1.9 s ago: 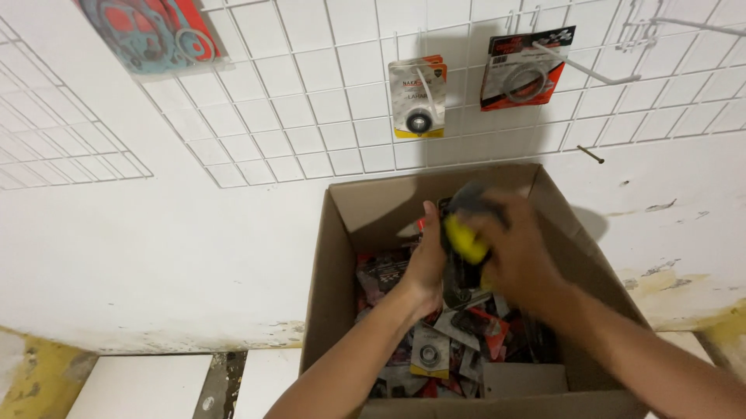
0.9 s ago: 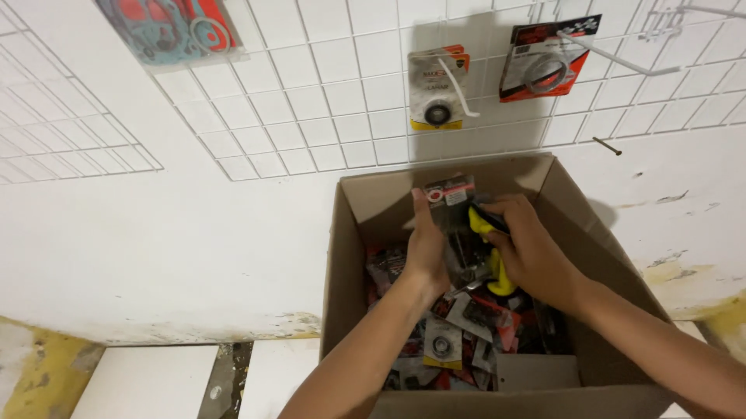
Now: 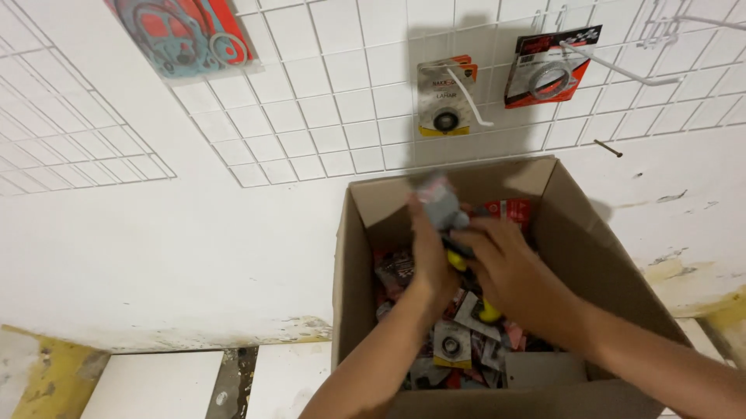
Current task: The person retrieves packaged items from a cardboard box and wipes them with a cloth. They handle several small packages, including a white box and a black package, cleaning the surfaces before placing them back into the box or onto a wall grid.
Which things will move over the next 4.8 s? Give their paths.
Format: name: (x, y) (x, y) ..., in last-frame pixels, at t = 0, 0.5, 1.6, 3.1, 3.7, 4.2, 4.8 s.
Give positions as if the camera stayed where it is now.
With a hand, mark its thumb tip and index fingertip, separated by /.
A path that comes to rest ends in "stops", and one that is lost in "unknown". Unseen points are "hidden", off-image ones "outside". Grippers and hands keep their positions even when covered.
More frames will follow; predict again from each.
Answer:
grey and yellow cloth: (459, 247) (465, 237) (488, 231) (491, 224) (465, 249) (459, 227) (500, 229)
grey blister pack of black parts: (441, 215) (447, 212) (467, 246) (480, 229) (473, 202) (486, 188) (487, 236)
left hand: (397, 202)/(450, 190) (404, 198)/(459, 187) (438, 198)/(456, 198) (486, 241)/(480, 207) (478, 243)/(457, 201) (489, 254)/(484, 220) (494, 256)/(473, 216)
right hand: (472, 269)/(457, 237) (471, 235)/(466, 203) (472, 215)/(496, 180) (502, 223)/(495, 184) (470, 248)/(451, 221) (471, 229)/(458, 195) (496, 201)/(487, 170)

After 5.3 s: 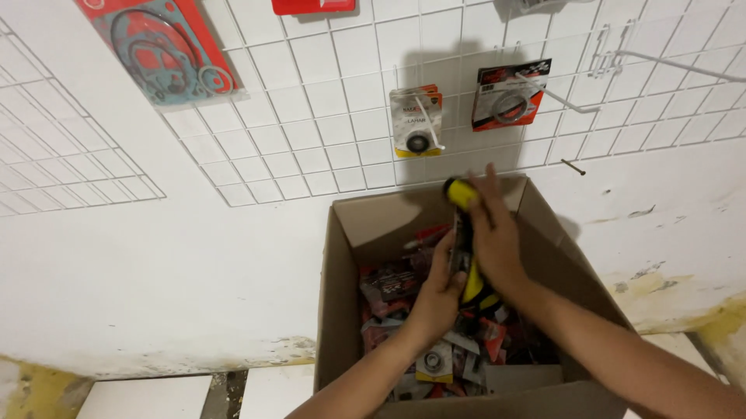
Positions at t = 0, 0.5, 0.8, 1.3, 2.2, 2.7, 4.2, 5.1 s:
grey and yellow cloth: (469, 233) (470, 229) (415, 248) (427, 244) (425, 249) (421, 254) (424, 229) (431, 246)
grey blister pack of black parts: (459, 247) (464, 256) (453, 237) (437, 211) (416, 205) (411, 199) (380, 213) (355, 235)
left hand: (463, 274)/(457, 225) (464, 279)/(463, 229) (449, 274)/(447, 250) (440, 273)/(425, 237) (395, 230)/(433, 217) (397, 236)/(418, 217) (411, 249)/(364, 214) (401, 238)/(360, 222)
right hand: (469, 207)/(465, 179) (471, 203)/(466, 176) (425, 248)/(414, 217) (447, 240)/(451, 204) (428, 252)/(433, 209) (422, 253)/(425, 215) (408, 265)/(424, 211) (474, 194)/(451, 202)

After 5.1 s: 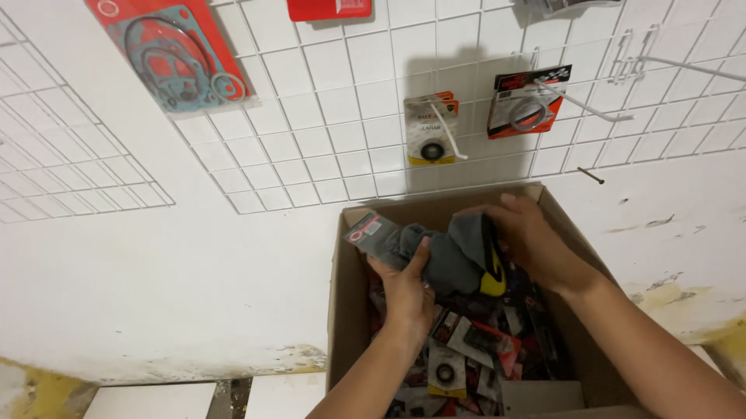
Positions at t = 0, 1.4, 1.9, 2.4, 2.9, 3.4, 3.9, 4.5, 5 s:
grey and yellow cloth: (460, 256) (504, 276) (491, 272) (439, 268) (448, 249) (461, 229) (449, 243) (443, 268) (458, 254)
grey blister pack of black parts: (382, 242) (416, 263) (419, 247) (421, 231) (451, 268) (458, 273) (452, 275) (450, 239) (441, 256)
left hand: (430, 246)/(387, 229) (450, 272)/(409, 266) (436, 259)/(411, 236) (402, 237)/(439, 238) (429, 242)/(463, 243) (435, 237)/(470, 241) (427, 236)/(459, 236) (422, 234)/(459, 238) (418, 231)/(459, 235)
right hand: (508, 204)/(482, 211) (506, 252)/(496, 243) (487, 286)/(468, 258) (442, 288)/(427, 242) (460, 265)/(451, 220) (467, 248)/(456, 211) (470, 267)/(433, 235) (478, 275)/(447, 240) (475, 261)/(458, 228)

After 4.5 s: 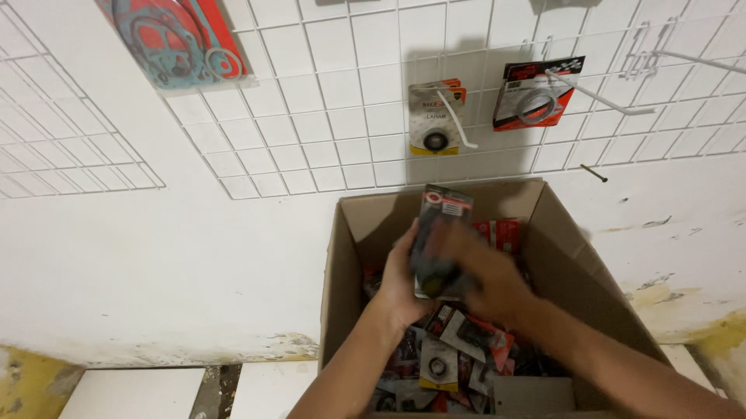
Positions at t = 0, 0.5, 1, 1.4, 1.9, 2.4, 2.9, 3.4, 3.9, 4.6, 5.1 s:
grey and yellow cloth: (436, 262) (451, 248) (440, 262) (418, 289) (423, 263) (430, 246) (430, 244) (426, 251) (420, 261) (469, 225) (466, 227)
grey blister pack of black parts: (443, 233) (434, 249) (402, 240) (406, 244) (414, 235) (435, 268) (440, 265) (436, 242) (422, 224) (461, 276) (457, 271)
left hand: (415, 226)/(452, 232) (411, 224)/(452, 229) (374, 227)/(415, 218) (376, 226)/(422, 220) (394, 230)/(435, 233) (414, 234)/(450, 236) (422, 237)/(451, 243) (409, 224)/(450, 227) (393, 225)/(432, 226) (449, 242)/(470, 255) (445, 238)/(476, 251)
right hand: (471, 269)/(441, 234) (467, 255)/(452, 221) (455, 285)/(444, 251) (446, 307)/(421, 270) (428, 280)/(417, 230) (434, 255)/(433, 217) (438, 254)/(435, 215) (433, 262)/(425, 222) (428, 278)/(421, 233) (463, 224)/(473, 189) (460, 227)/(476, 196)

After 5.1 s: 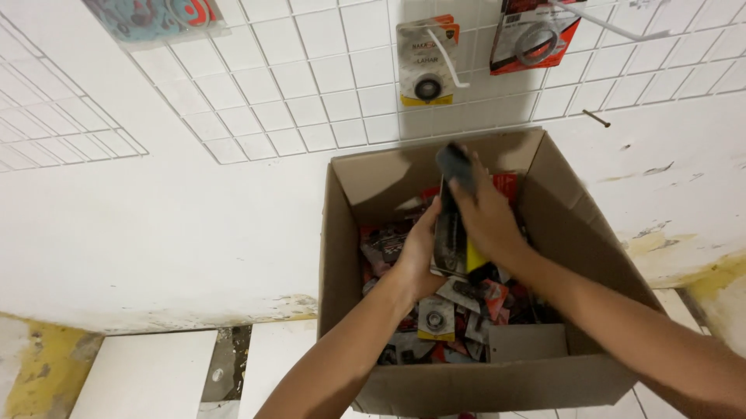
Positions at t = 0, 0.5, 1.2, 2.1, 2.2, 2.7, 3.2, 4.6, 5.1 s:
grey and yellow cloth: (460, 186) (458, 182) (411, 225) (463, 222) (464, 222) (427, 196) (433, 191) (476, 240) (476, 240)
grey blister pack of black parts: (451, 233) (451, 239) (428, 186) (418, 201) (421, 201) (433, 225) (434, 232) (466, 175) (613, 8)
left hand: (439, 199)/(471, 212) (441, 202)/(474, 211) (396, 188)/(440, 186) (385, 192)/(410, 188) (389, 195)/(393, 192) (387, 184)/(454, 181) (413, 198)/(446, 193) (432, 188)/(407, 141) (544, 36)/outside
right hand: (454, 187)/(471, 153) (457, 193)/(468, 150) (421, 243)/(410, 200) (450, 200)/(447, 206) (444, 204)/(448, 202) (457, 226)/(416, 183) (447, 227)/(417, 184) (496, 191)/(499, 193) (656, 62)/(662, 17)

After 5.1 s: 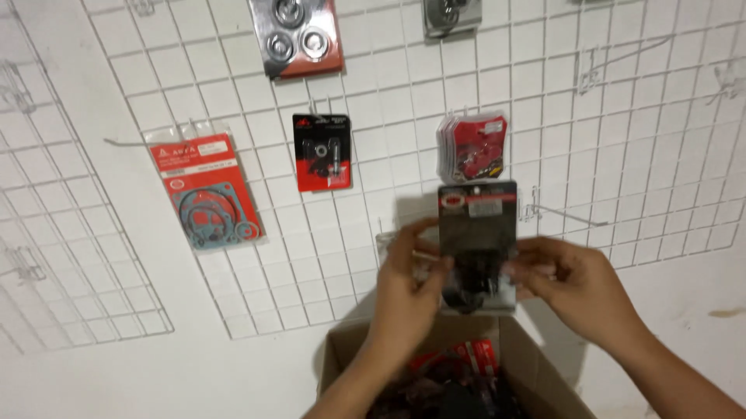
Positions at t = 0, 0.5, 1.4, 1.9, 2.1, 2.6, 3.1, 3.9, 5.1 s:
grey blister pack of black parts: (478, 248) (482, 92) outside outside outside outside outside hidden hidden
left hand: (446, 260)/(433, 220) (455, 114)/(439, 74) outside outside outside outside (430, 11)/outside (454, 146)/(455, 92) outside
right hand: (515, 269)/(512, 249) (513, 108)/(526, 52) outside outside outside outside outside (478, 108)/(488, 79) outside/(458, 418)

